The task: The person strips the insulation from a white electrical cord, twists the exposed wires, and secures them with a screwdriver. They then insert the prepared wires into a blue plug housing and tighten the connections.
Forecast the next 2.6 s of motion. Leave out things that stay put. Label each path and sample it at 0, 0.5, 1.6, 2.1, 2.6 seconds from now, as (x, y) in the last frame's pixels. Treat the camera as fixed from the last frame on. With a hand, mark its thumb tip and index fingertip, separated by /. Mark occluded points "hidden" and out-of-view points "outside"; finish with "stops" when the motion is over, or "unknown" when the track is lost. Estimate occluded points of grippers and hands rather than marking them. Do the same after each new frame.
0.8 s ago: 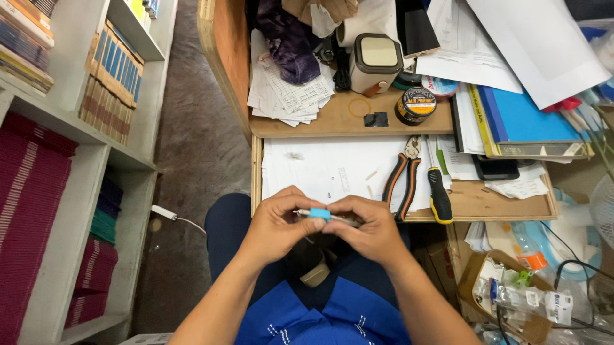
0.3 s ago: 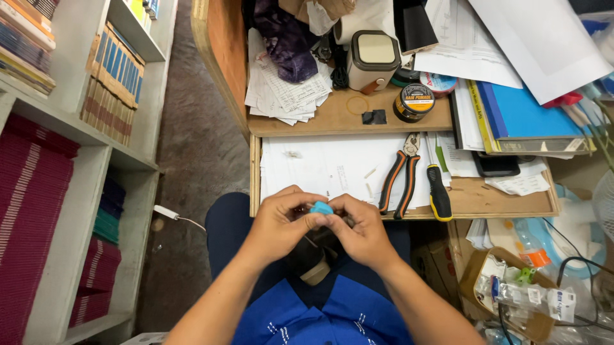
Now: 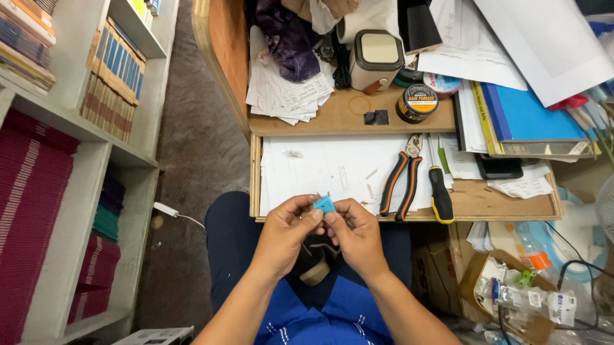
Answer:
blue plug with white cord: (324, 205) (297, 187) (307, 182) (313, 183) (316, 186)
left hand: (320, 214)/(319, 199) (293, 186)/(301, 178) (310, 190)/(306, 180) (320, 190)/(315, 180) (323, 195)/(319, 181)
right hand: (328, 213)/(325, 215) (380, 184)/(374, 175) (331, 173)/(334, 173) (321, 179)/(318, 181) (323, 180)/(320, 179)

